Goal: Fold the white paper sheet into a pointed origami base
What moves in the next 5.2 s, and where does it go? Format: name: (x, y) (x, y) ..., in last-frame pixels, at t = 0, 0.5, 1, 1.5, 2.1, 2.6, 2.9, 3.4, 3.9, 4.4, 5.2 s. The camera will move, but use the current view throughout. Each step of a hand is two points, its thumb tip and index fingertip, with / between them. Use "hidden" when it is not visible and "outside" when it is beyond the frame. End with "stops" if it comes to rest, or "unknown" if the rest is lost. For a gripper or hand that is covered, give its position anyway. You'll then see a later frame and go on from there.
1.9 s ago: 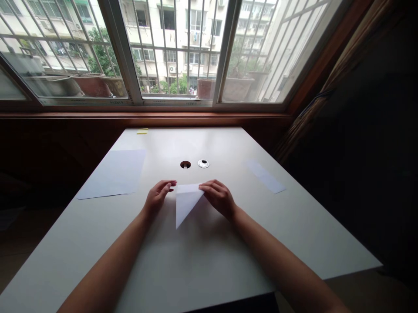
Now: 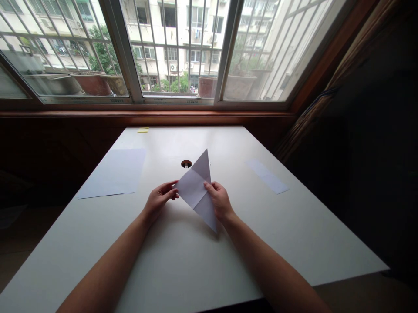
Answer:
white origami paper sheet: (199, 189) (197, 191) (198, 190) (198, 190) (198, 190) (198, 190) (197, 190) (191, 198) (192, 199) (200, 197) (198, 197)
left hand: (177, 190)/(178, 182) (175, 189)/(176, 180) (173, 187)/(175, 179) (174, 188)/(178, 183) (177, 191)/(178, 186) (179, 193)/(180, 193) (179, 193)/(181, 192) (178, 193)/(179, 193) (179, 191)/(179, 188) (174, 195)/(177, 191) (167, 202)/(184, 198)
right hand: (207, 183)/(208, 190) (210, 183)/(209, 191) (212, 183)/(210, 190) (212, 182)/(210, 190) (212, 183)/(210, 190) (212, 183)/(210, 189) (212, 183)/(210, 190) (201, 191)/(205, 182) (205, 195)/(202, 183) (225, 196)/(222, 186) (225, 201)/(208, 193)

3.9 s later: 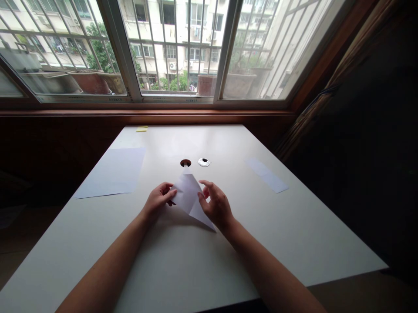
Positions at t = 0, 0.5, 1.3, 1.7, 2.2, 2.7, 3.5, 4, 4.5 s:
white origami paper sheet: (190, 199) (198, 197) (196, 197) (196, 202) (202, 207) (200, 210) (195, 210) (193, 208) (196, 226)
left hand: (177, 191)/(176, 188) (171, 195)/(174, 191) (165, 202)/(182, 198) (169, 206)/(184, 200) (183, 221)/(198, 212) (182, 224)/(189, 225) (178, 205)/(177, 199) (190, 189)/(186, 177) (194, 206)/(199, 192)
right hand: (203, 195)/(200, 183) (223, 196)/(220, 186) (223, 200)/(207, 193) (218, 201)/(206, 199) (225, 210)/(213, 206) (223, 218)/(217, 220) (206, 202)/(216, 207) (204, 210)/(209, 210) (204, 209)/(209, 213)

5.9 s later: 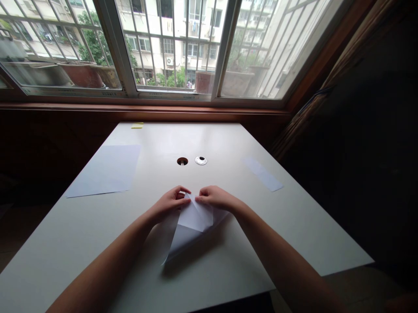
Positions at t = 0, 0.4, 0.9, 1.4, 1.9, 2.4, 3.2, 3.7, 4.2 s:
white origami paper sheet: (193, 223) (193, 223) (191, 220) (193, 195) (195, 196) (201, 190) (208, 186) (209, 192) (205, 203)
left hand: (191, 199)/(191, 195) (193, 198)/(191, 195) (190, 195)/(187, 192) (179, 184)/(175, 186) (181, 186)/(177, 189) (187, 188)/(188, 187) (185, 189)/(184, 185) (192, 195)/(188, 185) (184, 193)/(182, 181)
right hand: (197, 199)/(203, 204) (197, 200)/(202, 203) (199, 191)/(201, 192) (220, 186)/(211, 182) (209, 191)/(201, 195) (210, 179)/(205, 179) (216, 173)/(216, 166) (220, 174)/(212, 176) (228, 176)/(222, 174)

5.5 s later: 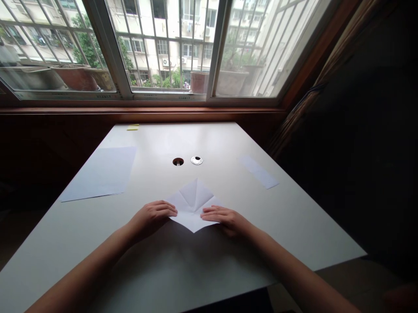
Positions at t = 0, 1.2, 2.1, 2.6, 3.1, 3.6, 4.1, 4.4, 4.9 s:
left hand: (172, 219)/(178, 220) (175, 215)/(171, 215) (179, 199)/(185, 192) stops
right hand: (217, 225)/(203, 221) (199, 199)/(199, 190) (196, 193)/(195, 186) (195, 193)/(194, 186) (194, 193)/(194, 186) (194, 193)/(193, 186) (193, 193)/(192, 187) (194, 193)/(193, 187) (191, 210)/(183, 201)

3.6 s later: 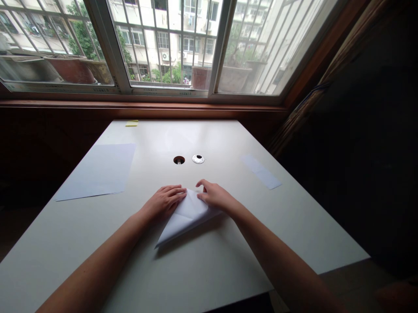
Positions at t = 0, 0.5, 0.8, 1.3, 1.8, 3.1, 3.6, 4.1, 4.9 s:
white origami paper sheet: (189, 215) (189, 215) (189, 215) (190, 213) (190, 216) (191, 217) (196, 218) stops
left hand: (179, 201)/(189, 195) (180, 200)/(190, 193) (179, 201)/(191, 194) (179, 201)/(190, 193) (180, 202)/(191, 193) (184, 205)/(192, 196) (196, 210)/(203, 201) (197, 213)/(206, 201) (196, 215)/(205, 202)
right hand: (199, 195)/(197, 188) (198, 195)/(197, 188) (198, 195)/(198, 189) (198, 216)/(189, 206) (197, 231)/(189, 213) unknown

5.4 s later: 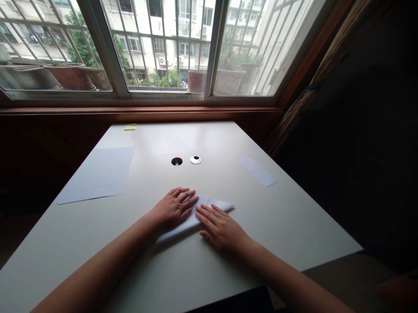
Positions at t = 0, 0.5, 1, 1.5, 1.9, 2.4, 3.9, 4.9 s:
white origami paper sheet: (192, 217) (194, 215) (195, 216) (194, 215) (192, 217) (191, 217) (199, 187) (191, 220)
left hand: (191, 210)/(199, 197) (191, 209)/(199, 196) (192, 210)/(200, 196) (191, 209)/(199, 196) (190, 210)/(198, 197) (188, 210)/(196, 193) (174, 188)/(175, 184) (177, 194)/(180, 191)
right hand: (204, 233)/(196, 214) (195, 257)/(185, 232) (177, 289)/(166, 256) (188, 273)/(176, 246) (223, 236)/(214, 217) (218, 225)/(209, 212) (206, 185)/(204, 182) (190, 194)/(187, 189)

